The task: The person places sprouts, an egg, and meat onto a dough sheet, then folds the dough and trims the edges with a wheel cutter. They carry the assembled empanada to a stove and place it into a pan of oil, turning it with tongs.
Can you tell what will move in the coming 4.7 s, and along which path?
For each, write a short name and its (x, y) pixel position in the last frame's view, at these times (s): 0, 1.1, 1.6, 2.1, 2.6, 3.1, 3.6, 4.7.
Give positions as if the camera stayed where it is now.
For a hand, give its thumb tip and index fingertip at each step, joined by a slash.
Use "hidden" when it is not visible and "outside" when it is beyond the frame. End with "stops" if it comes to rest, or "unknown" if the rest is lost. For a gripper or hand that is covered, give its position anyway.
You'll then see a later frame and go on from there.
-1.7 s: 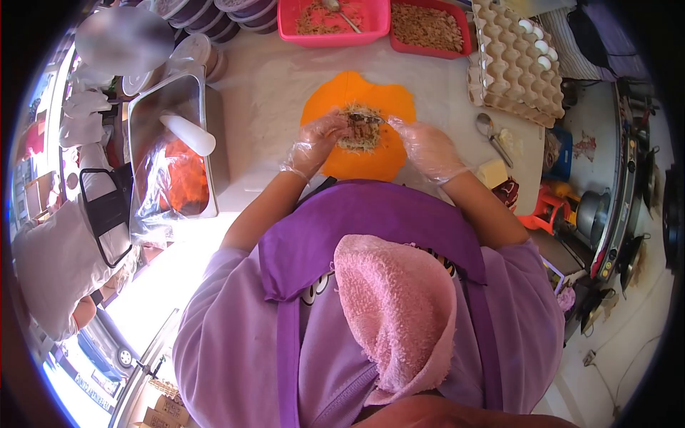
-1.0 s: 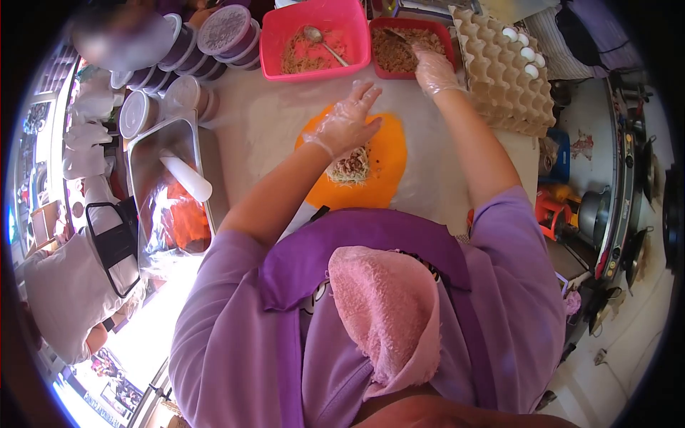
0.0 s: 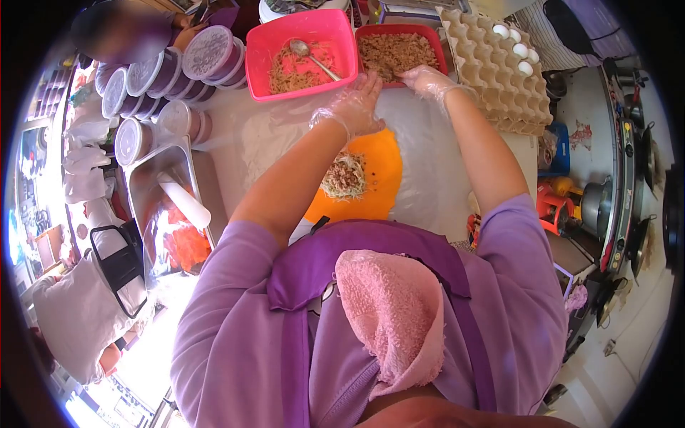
long metal serving spoon: (398, 74) (417, 80) (374, 172) (377, 175) (381, 177) (385, 174) (423, 80) (422, 82)
right hand: (408, 83)/(398, 77) (424, 88)/(420, 80) (393, 181)/(376, 168) (388, 177)/(377, 171) (389, 181)/(380, 175) (397, 181)/(386, 173) (430, 93)/(423, 77) (362, 199)/(363, 147)

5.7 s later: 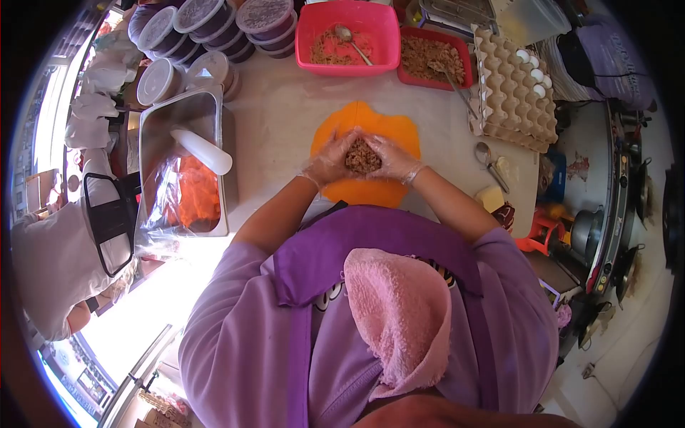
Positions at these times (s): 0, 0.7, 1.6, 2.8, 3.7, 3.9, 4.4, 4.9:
left hand: (361, 177)/(362, 128) (353, 171)/(357, 139) (332, 164)/(335, 153) (355, 155)/(361, 143) (335, 162)/(335, 151) (339, 165)/(340, 158) (330, 150)/(326, 148) (289, 118)/(336, 119)
right hand: (367, 176)/(362, 138) (371, 156)/(369, 148) (380, 179)/(381, 131) (392, 168)/(383, 158) (383, 171)/(376, 164) (381, 187)/(371, 178) (378, 157)/(380, 152) (391, 140)/(379, 128)

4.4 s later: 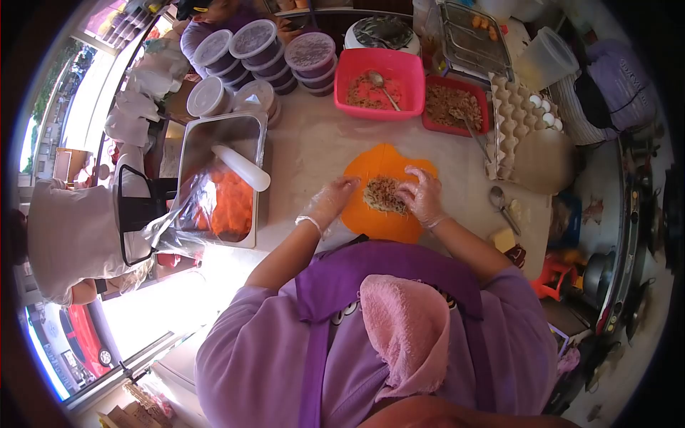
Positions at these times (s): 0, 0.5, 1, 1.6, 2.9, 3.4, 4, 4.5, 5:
left hand: (358, 184)/(354, 182) (325, 150)/(365, 156) (336, 166)/(371, 168) (337, 163)/(368, 161) (329, 229)/(337, 212) (303, 261)/(322, 243) (333, 257)/(348, 239) (325, 255)/(343, 231) (348, 236)/(353, 231)
right hand: (399, 195)/(401, 190) (411, 179)/(402, 168) (395, 208)/(376, 190) (405, 210)/(392, 195) (432, 202)/(426, 185) (407, 184)/(411, 178) (395, 180)/(394, 168) (415, 206)/(416, 203) (409, 221)/(415, 208)

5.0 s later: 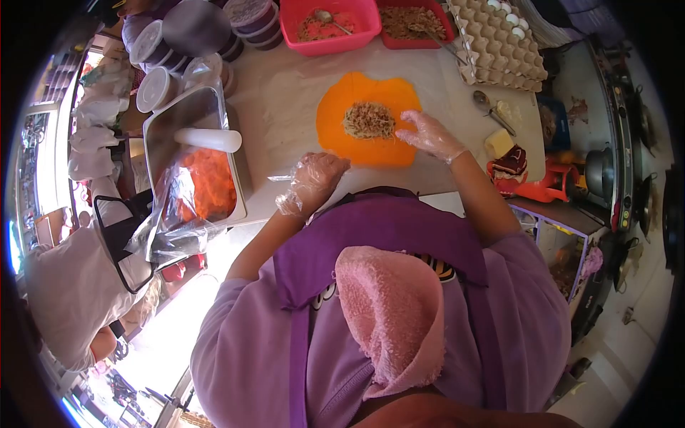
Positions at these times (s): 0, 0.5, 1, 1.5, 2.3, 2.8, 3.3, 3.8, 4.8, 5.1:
orange dough sheet: (368, 121) (371, 106) (369, 107) (370, 99) (367, 107) (366, 105) (367, 107) (368, 109) (366, 99) (361, 93)
clear plastic sheet: (364, 128) (367, 118) (366, 116) (363, 101) (356, 108) (356, 111) (356, 110) (357, 113) (356, 95) (353, 86)
mound of meat and sprout filling: (368, 121) (367, 116) (367, 116) (364, 107) (363, 109) (362, 110) (359, 114) (362, 118) hidden hidden
left hand: (341, 169)/(345, 162) (344, 131)/(349, 127) (343, 139)/(347, 134) (333, 119)/(353, 105) (373, 149)/(388, 128) (368, 148)/(383, 133) (372, 156)/(387, 137) (373, 158)/(387, 138) (374, 130)/(378, 98) (373, 112)/(374, 76)
right hand: (401, 137)/(403, 124) (391, 140)/(392, 130) (384, 149)/(382, 144) (384, 121)/(383, 115) (377, 110)/(377, 105) (380, 118)/(382, 113) (378, 122)/(379, 121) (380, 124)/(364, 116) (364, 87)/(364, 82) (363, 71)/(365, 68)

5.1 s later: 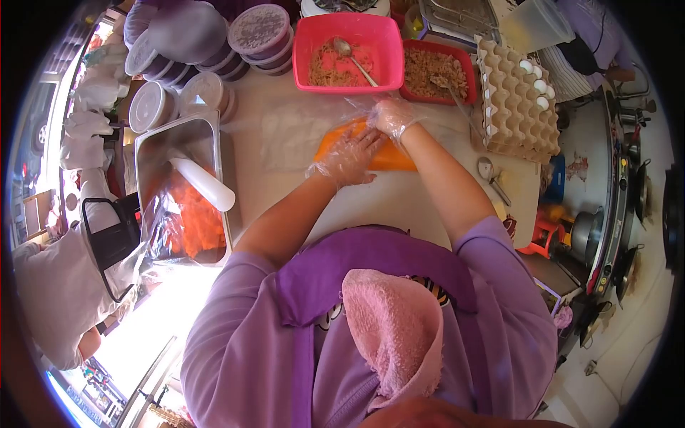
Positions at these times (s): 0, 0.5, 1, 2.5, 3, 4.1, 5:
orange dough sheet: (366, 147) (372, 150) (375, 160) stops
clear plastic sheet: (359, 137) (363, 144) (368, 153) stops
left hand: (374, 174)/(382, 134) (374, 178)/(382, 142) (369, 184)/(369, 145) (359, 179)/(356, 144) (370, 169)/(372, 150) (373, 191)/(381, 151) (373, 189)/(380, 152)
right hand: (372, 124)/(375, 118) (402, 133)/(395, 119) (374, 171)/(381, 135) (390, 158)/(386, 139) (377, 154)/(382, 130) (381, 169)/(381, 142) (381, 122)/(383, 119)

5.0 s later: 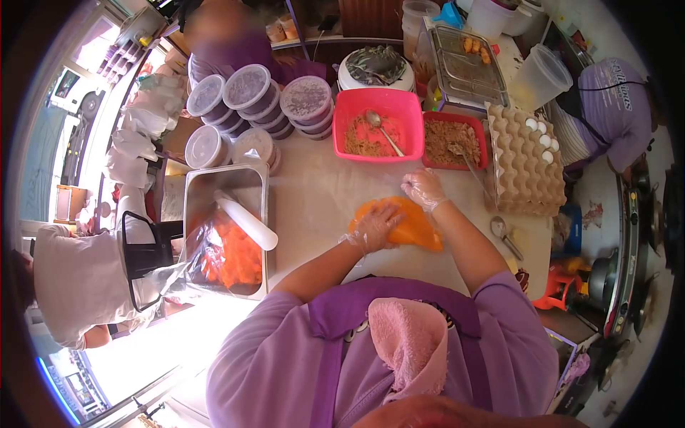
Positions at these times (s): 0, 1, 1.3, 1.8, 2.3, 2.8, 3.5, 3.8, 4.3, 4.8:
clear plastic sheet: (392, 213) (385, 214) (385, 217) (403, 231) (396, 244) stops
left hand: (395, 247)/(403, 214) (385, 253)/(390, 233) (369, 260)/(374, 244) (357, 270)/(365, 255) (358, 277)/(357, 252) (353, 283)/(353, 258) (350, 285)/(352, 260) (350, 286)/(352, 260) (353, 295)/(359, 268) (372, 300)/(384, 278)
right hand: (404, 188)/(407, 185) (407, 188)/(408, 187) (414, 207)/(415, 207) (429, 224)/(430, 221) (416, 287)/(418, 285) (426, 262)/(427, 256) (439, 233)/(437, 218) (439, 225)/(436, 213) (418, 234)/(422, 212) (416, 240)/(420, 212)

